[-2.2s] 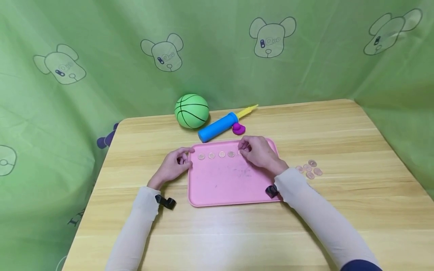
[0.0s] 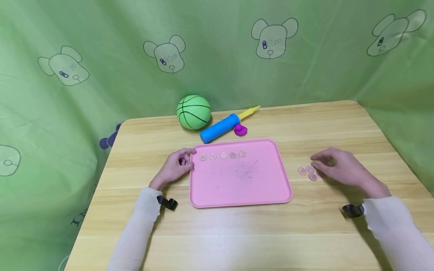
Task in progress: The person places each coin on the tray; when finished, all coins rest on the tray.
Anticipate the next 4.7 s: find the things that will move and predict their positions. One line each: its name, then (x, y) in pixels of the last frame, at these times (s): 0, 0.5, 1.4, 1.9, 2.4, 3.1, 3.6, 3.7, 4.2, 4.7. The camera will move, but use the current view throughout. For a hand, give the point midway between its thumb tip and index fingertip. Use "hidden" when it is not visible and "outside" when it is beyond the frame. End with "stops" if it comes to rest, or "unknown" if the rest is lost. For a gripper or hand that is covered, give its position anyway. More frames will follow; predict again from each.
small round coin: (315, 164) (314, 165) (307, 158) (281, 152) (244, 153) (206, 164) (204, 167) stops
right hand: (321, 161) (321, 164) (315, 156) (289, 148) (253, 149) (214, 162) (213, 163) (212, 163) (214, 159) (237, 152)

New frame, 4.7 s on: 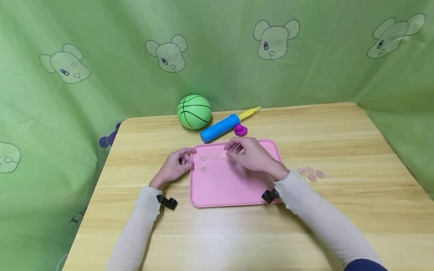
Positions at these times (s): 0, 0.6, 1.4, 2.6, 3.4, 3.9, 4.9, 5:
small round coin: (302, 172) hidden hidden (298, 163) (272, 158) (241, 161) (216, 163) (216, 163)
right hand: (237, 152) (270, 150) (305, 164) (302, 159) (279, 155) (251, 156) (224, 159) (224, 159)

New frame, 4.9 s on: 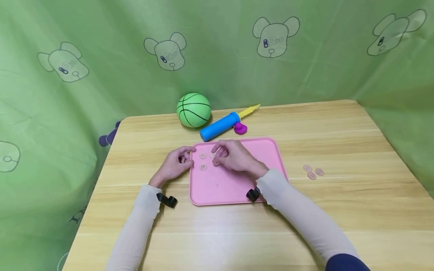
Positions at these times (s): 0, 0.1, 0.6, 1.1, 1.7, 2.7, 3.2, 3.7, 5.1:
right hand: (224, 157) (224, 157) (222, 160) (225, 158) (248, 149) (293, 149) (307, 156) (312, 166) (312, 163)

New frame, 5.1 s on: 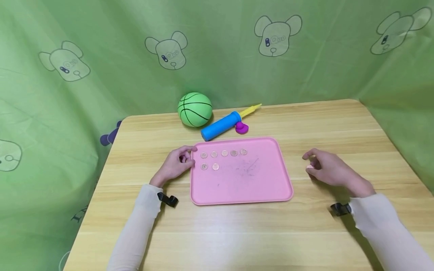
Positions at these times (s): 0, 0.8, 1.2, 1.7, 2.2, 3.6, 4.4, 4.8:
small round coin: (310, 167) hidden hidden (309, 164) (293, 160) (228, 166) stops
right hand: (313, 163) (313, 162) (314, 161) (311, 160) (300, 156) (236, 161) (239, 156) (259, 153)

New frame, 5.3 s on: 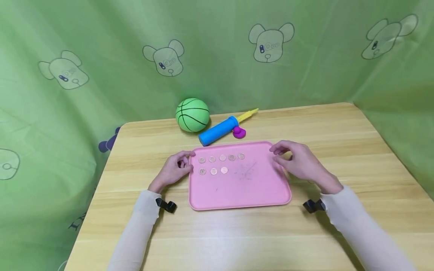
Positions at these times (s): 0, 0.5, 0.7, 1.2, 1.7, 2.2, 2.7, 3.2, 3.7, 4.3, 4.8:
small round coin: (319, 175) (319, 175) (319, 175) (319, 175) (321, 175) (315, 172) (286, 163) (264, 168) (242, 172) (235, 169) (234, 169)
right hand: (282, 155) (309, 159) (317, 164) (323, 173) (322, 173) (318, 169) (293, 160) (272, 164) (252, 166) (245, 162) (252, 155)

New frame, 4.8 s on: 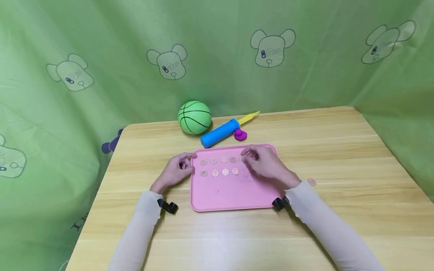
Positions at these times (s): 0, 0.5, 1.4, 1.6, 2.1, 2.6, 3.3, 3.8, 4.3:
small round coin: (312, 182) (312, 182) (312, 182) (312, 182) (313, 182) (315, 185) (290, 175) (268, 173) (254, 171)
right hand: (254, 157) (270, 157) (310, 166) (314, 174) (317, 181) (319, 183) (297, 173) (276, 170) (263, 167)

